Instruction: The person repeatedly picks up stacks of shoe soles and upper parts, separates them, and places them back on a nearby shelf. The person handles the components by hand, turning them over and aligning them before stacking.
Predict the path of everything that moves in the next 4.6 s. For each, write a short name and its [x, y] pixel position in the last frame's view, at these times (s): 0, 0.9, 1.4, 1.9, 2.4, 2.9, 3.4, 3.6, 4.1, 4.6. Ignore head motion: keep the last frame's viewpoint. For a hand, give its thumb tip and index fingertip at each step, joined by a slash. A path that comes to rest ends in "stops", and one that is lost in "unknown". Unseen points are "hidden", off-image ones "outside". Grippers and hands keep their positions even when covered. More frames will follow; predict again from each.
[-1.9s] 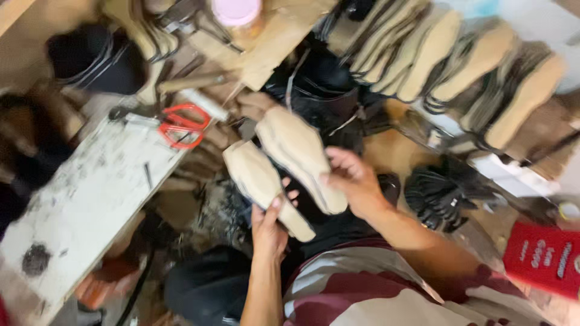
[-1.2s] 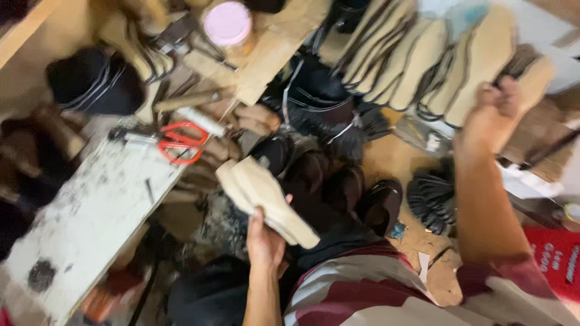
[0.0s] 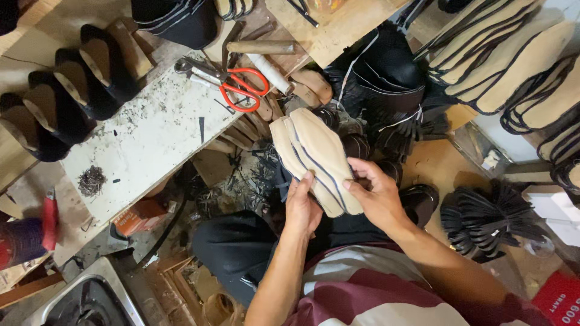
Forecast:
small bunch of tan insoles with black edges: [324, 161] [326, 162] [305, 175] [395, 107] [493, 17] [534, 52] stops
thin tan insole with black edge: [295, 163] [302, 172] [297, 172] [307, 177] [306, 181] [318, 166] [324, 166] [403, 100] [486, 5] [479, 8]
left hand: [309, 174]/[312, 159] [307, 180]/[305, 168] [320, 194]/[307, 171] [316, 187]/[312, 178] [313, 189]/[311, 179] [302, 174]/[316, 163] [316, 179]/[327, 165] [332, 182]/[336, 164] [323, 183]/[324, 167] [319, 189]/[321, 172]
right hand: [345, 183]/[348, 162] [344, 186]/[347, 163] [322, 206]/[322, 181] [391, 136]/[411, 108] [474, 61]/[533, 26] [467, 98]/[480, 74] [352, 191]/[352, 164] [411, 136]/[427, 111] [471, 19]/outside outside

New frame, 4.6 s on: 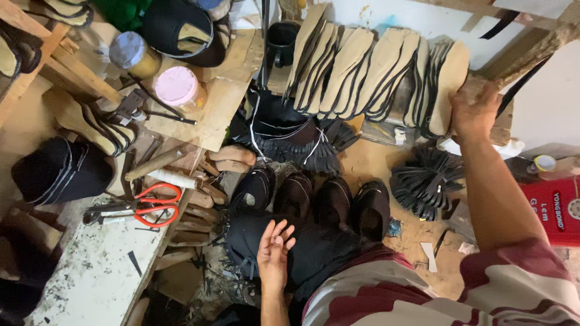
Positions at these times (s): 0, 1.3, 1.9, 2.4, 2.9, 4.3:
thick stack of black and tan insoles: [440, 86] [445, 90] [366, 122] [223, 262] [222, 265] [209, 311]
left hand: [279, 238]/[274, 221] [284, 237]/[278, 221] [314, 236]/[293, 208] [230, 285]/[230, 241] [243, 264]/[231, 252] [235, 310]/[221, 312]
right hand: [450, 91]/[478, 81] [424, 113]/[474, 68] [370, 170]/[399, 117] [267, 268]/[255, 257] [266, 270]/[247, 253] [251, 279]/[225, 272]

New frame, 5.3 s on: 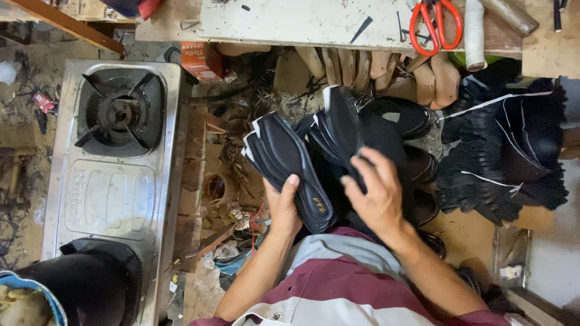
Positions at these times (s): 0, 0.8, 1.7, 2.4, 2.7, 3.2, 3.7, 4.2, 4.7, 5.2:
thick stack of black and tan insoles: [295, 165] [283, 185] [302, 185] [293, 189] [291, 192] [292, 192] [347, 174] [352, 177] [339, 187] [338, 185]
left hand: [293, 177]/[276, 159] [286, 196]/[270, 172] [300, 197]/[296, 175] [265, 191]/[292, 171] [265, 188]/[292, 173] [267, 196]/[296, 179] [196, 211]/[219, 183] [255, 219]/[284, 189] [307, 237]/[315, 223] [351, 213]/[354, 206]
right hand: [346, 181]/[354, 160] [326, 227]/[331, 203] [329, 221]/[335, 195] [322, 232]/[325, 206] [332, 221]/[333, 200] [319, 230]/[319, 203] [363, 219]/[368, 192] [323, 258]/[325, 230] [377, 185]/[372, 172] [362, 199]/[358, 159]

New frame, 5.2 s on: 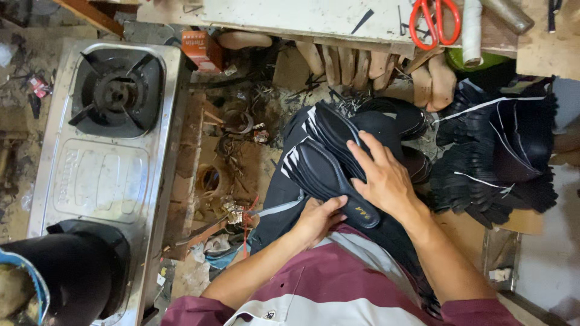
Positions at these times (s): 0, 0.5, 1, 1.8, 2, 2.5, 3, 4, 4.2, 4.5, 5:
thick stack of black and tan insoles: [331, 168] [346, 153] [345, 158] [380, 160] [368, 164] [384, 155] [364, 152] [367, 152] [384, 175] [445, 234] outside
left hand: [343, 198]/[346, 193] [328, 196]/[335, 193] [340, 182]/[340, 170] [349, 182]/[345, 155] [349, 187]/[358, 166] [346, 191]/[361, 128] [334, 181]/[337, 127] [355, 186]/[345, 143] [365, 204]/[361, 172] [392, 247]/[401, 206] [384, 233]/[395, 215]
right hand: [354, 182]/[351, 142] [374, 173]/[394, 128] [359, 197]/[380, 150] [378, 205]/[393, 157] [371, 210]/[386, 161] [426, 183]/[459, 155] [366, 190]/[385, 141] [378, 195]/[418, 161] [380, 196]/[406, 176] [450, 246]/[467, 232] outside

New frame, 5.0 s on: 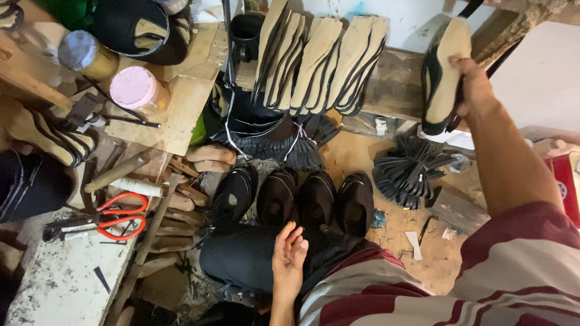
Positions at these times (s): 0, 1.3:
thick stack of black and tan insoles: [446, 77] [461, 74]
right hand: [451, 61]/[441, 58] [439, 93]/[486, 32]

